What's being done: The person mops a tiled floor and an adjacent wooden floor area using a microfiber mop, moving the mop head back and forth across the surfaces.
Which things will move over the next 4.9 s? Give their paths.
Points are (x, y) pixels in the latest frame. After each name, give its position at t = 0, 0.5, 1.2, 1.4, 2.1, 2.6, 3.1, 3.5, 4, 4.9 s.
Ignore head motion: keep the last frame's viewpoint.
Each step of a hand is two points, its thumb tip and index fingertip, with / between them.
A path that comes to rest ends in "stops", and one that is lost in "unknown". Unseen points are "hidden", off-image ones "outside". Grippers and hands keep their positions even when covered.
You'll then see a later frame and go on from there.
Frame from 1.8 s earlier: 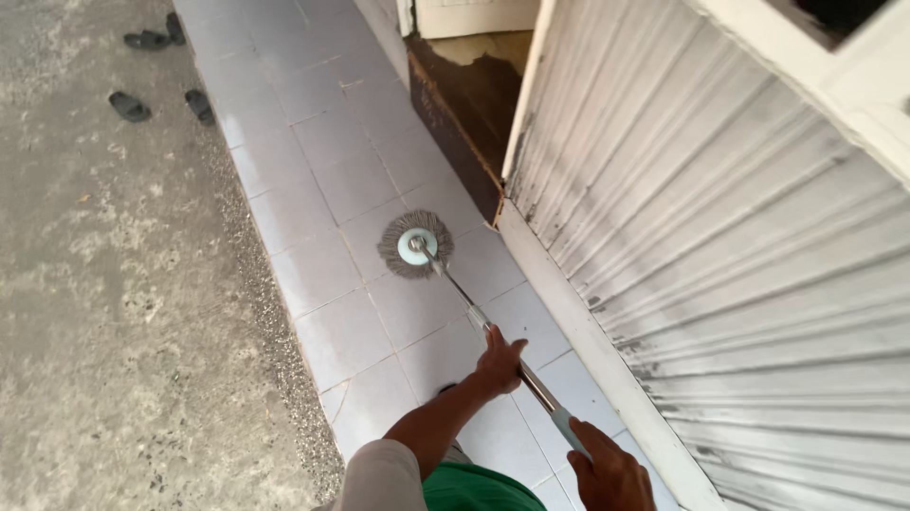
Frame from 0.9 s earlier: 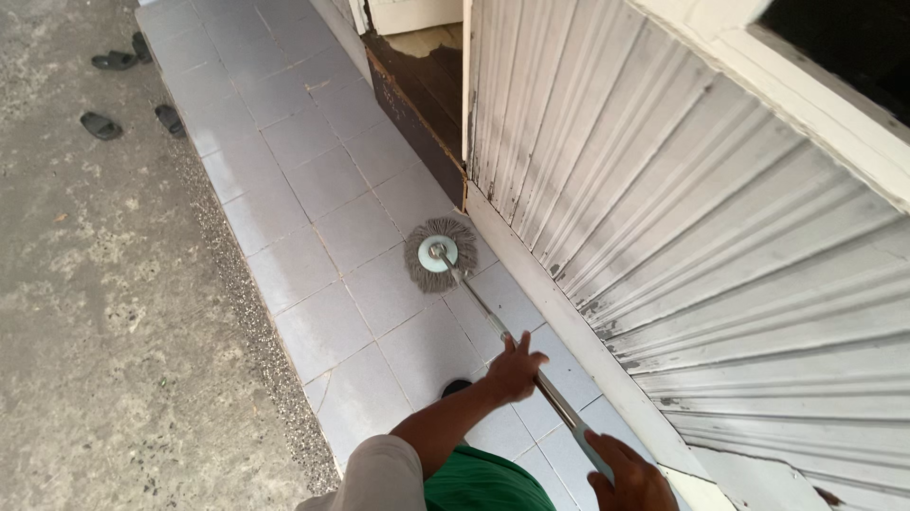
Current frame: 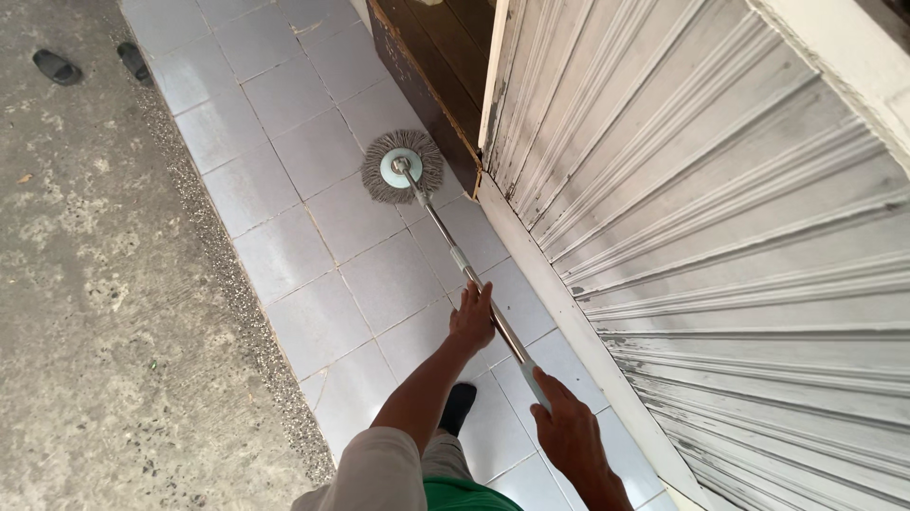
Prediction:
spin mop with gray microfiber head and metal handle: (459, 258) (546, 375) (595, 443) (555, 397) (480, 280) (543, 405) (583, 503) (537, 437) (439, 319) (491, 421)
left hand: (489, 320)/(488, 285) (572, 430)/(572, 390) (628, 500)/(632, 481) (590, 450)/(594, 434) (527, 351)/(526, 319) (592, 459)/(592, 447) outside (602, 490)/(621, 487) (499, 366)/(504, 344) (574, 471)/(562, 468)
right hand: (534, 407)/(539, 368) outside outside outside (562, 427)/(568, 388) outside outside outside (541, 476)/(540, 430) outside

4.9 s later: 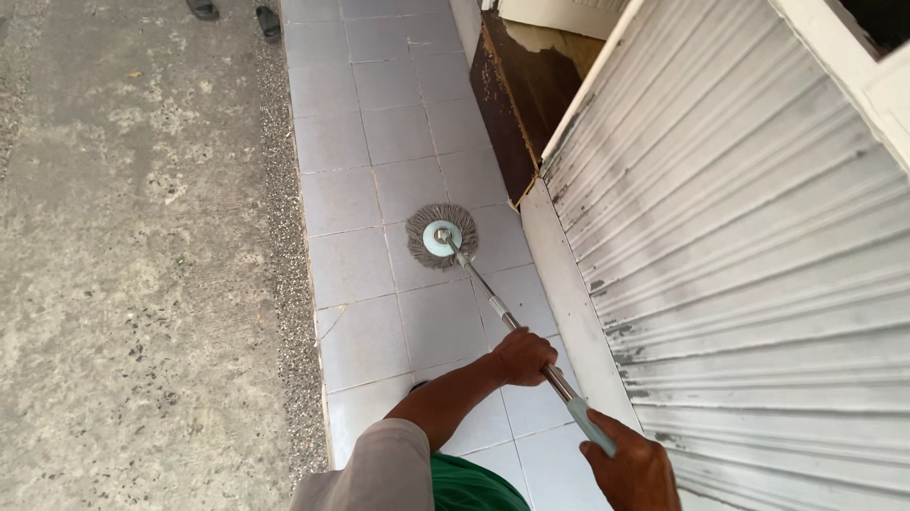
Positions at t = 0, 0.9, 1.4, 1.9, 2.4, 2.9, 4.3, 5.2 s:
spin mop with gray microfiber head and metal handle: (498, 307) (474, 296) (439, 235) (475, 308) (504, 393) (455, 300) (464, 353) (395, 233)
left hand: (550, 375)/(541, 372) (523, 358)/(536, 356) (467, 301)/(475, 287) (531, 375)/(516, 368) (578, 476)/(595, 468) (516, 365)/(519, 366) (538, 413)/(550, 407) (439, 286)/(447, 282)
right hand: (582, 448)/(592, 414) (552, 429)/(562, 389) (487, 348)/(491, 315) (561, 446)/(565, 407) outside (546, 429)/(557, 396) (613, 489)/(622, 455) (460, 336)/(466, 304)

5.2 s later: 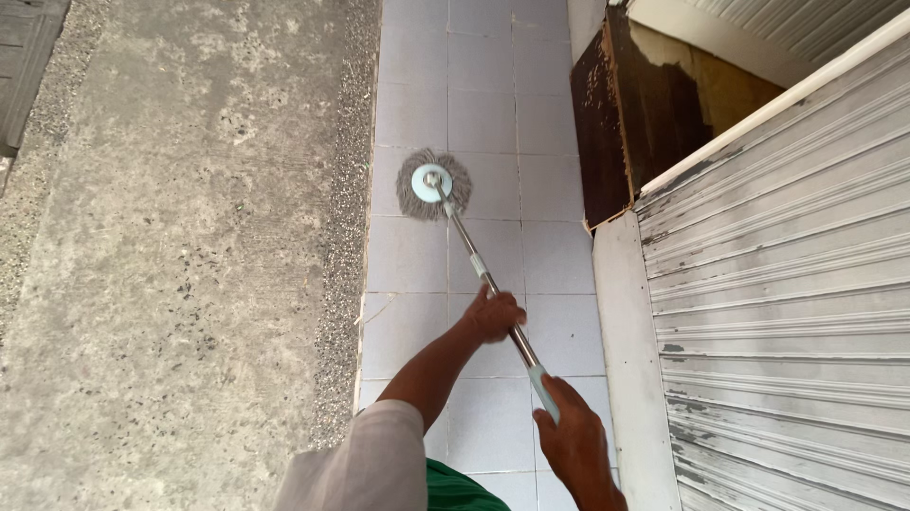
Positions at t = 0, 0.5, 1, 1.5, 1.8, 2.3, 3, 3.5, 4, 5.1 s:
spin mop with gray microfiber head and metal handle: (479, 265) (480, 286) (508, 416) (481, 379) (460, 314) (447, 249) (497, 431) (532, 499) (477, 375) (499, 473)
left hand: (510, 328)/(519, 325) (510, 349)/(514, 339) (584, 493)/(587, 484) (549, 452)/(553, 448) (508, 376)/(518, 372) (473, 308)/(479, 289) (544, 476)/(539, 461) outside (516, 432)/(520, 418) outside/(538, 496)
right hand: (538, 414)/(550, 376) (551, 451)/(553, 404) outside outside/(617, 508) (561, 483)/(562, 437) (507, 394)/(514, 353) outside outside outside outside

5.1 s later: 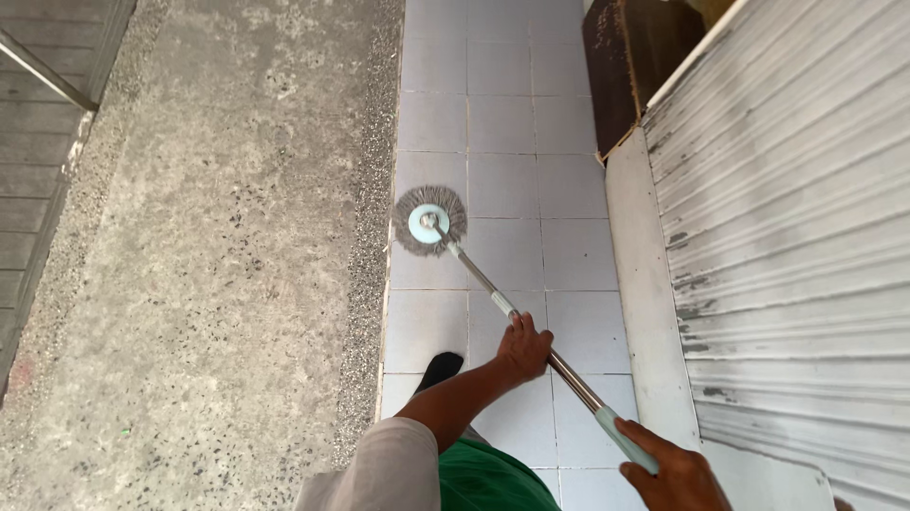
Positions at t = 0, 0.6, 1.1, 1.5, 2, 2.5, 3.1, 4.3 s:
spin mop with gray microfiber head and metal handle: (502, 302) (519, 361) (485, 249) (480, 234) (520, 342) (539, 376) (511, 239) (559, 384)
left hand: (546, 358)/(539, 341) (561, 426)/(568, 420) (506, 303)/(510, 278) (504, 299)/(504, 274) (560, 420)/(559, 406) (566, 457)/(579, 454) (523, 304)/(528, 271) (597, 494)/(589, 488)
right hand: (619, 465)/(617, 416) outside/(648, 496) (549, 379)/(558, 349) (541, 364)/(549, 332) outside/(617, 488) outside (543, 369)/(554, 338) outside

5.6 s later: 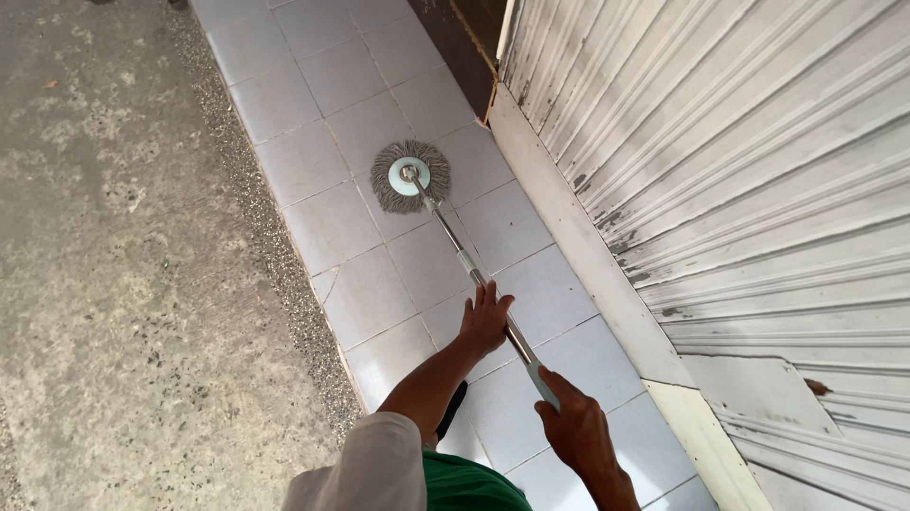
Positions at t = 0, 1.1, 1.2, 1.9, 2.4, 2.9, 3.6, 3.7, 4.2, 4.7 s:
spin mop with gray microfiber head and metal handle: (466, 263) (586, 420) (584, 417) (498, 273) (495, 254) (571, 345) (600, 393) (583, 374) (523, 254) (517, 233)
left hand: (502, 325)/(512, 298) (644, 507)/(661, 485) (632, 500)/(652, 484) (536, 328)/(546, 311) (534, 312)/(533, 286) (610, 407)/(614, 384) (643, 463)/(655, 460) (624, 442)/(635, 437) (551, 316)/(542, 278) (548, 306)/(545, 261)
right hand: (540, 407)/(544, 365) outside outside (586, 417)/(592, 376) (578, 396)/(585, 356) outside/(700, 481) outside outside (613, 400)/(620, 368) (597, 369)/(606, 340)

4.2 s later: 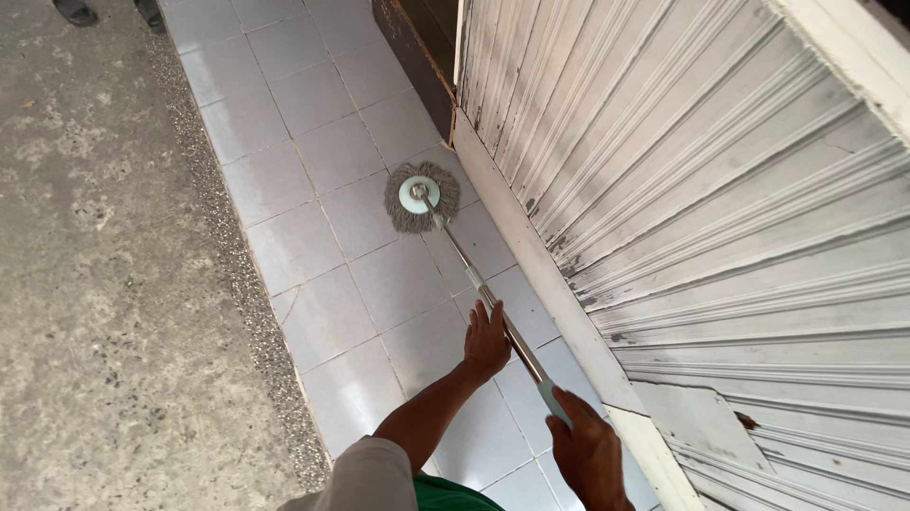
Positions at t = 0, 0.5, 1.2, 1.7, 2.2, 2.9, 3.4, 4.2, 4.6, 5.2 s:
spin mop with gray microfiber head and metal handle: (475, 278) (471, 258) (578, 406) (591, 440) (550, 378) (481, 262) (520, 349) (548, 429) (464, 334) (424, 290)
left hand: (506, 338)/(497, 301) (504, 327)/(500, 284) (599, 468)/(594, 415) outside/(639, 503) (579, 424)/(574, 414) (517, 321)/(521, 304) (565, 403)/(568, 386) (618, 492)/(624, 486) (521, 391)/(528, 387) (474, 346)/(478, 327)
right hand: (552, 420)/(559, 389) (538, 391)/(548, 362) outside outside outside/(647, 497) (554, 388)/(558, 351) (636, 504)/(637, 463) outside (571, 482)/(574, 441) (510, 424)/(513, 384)

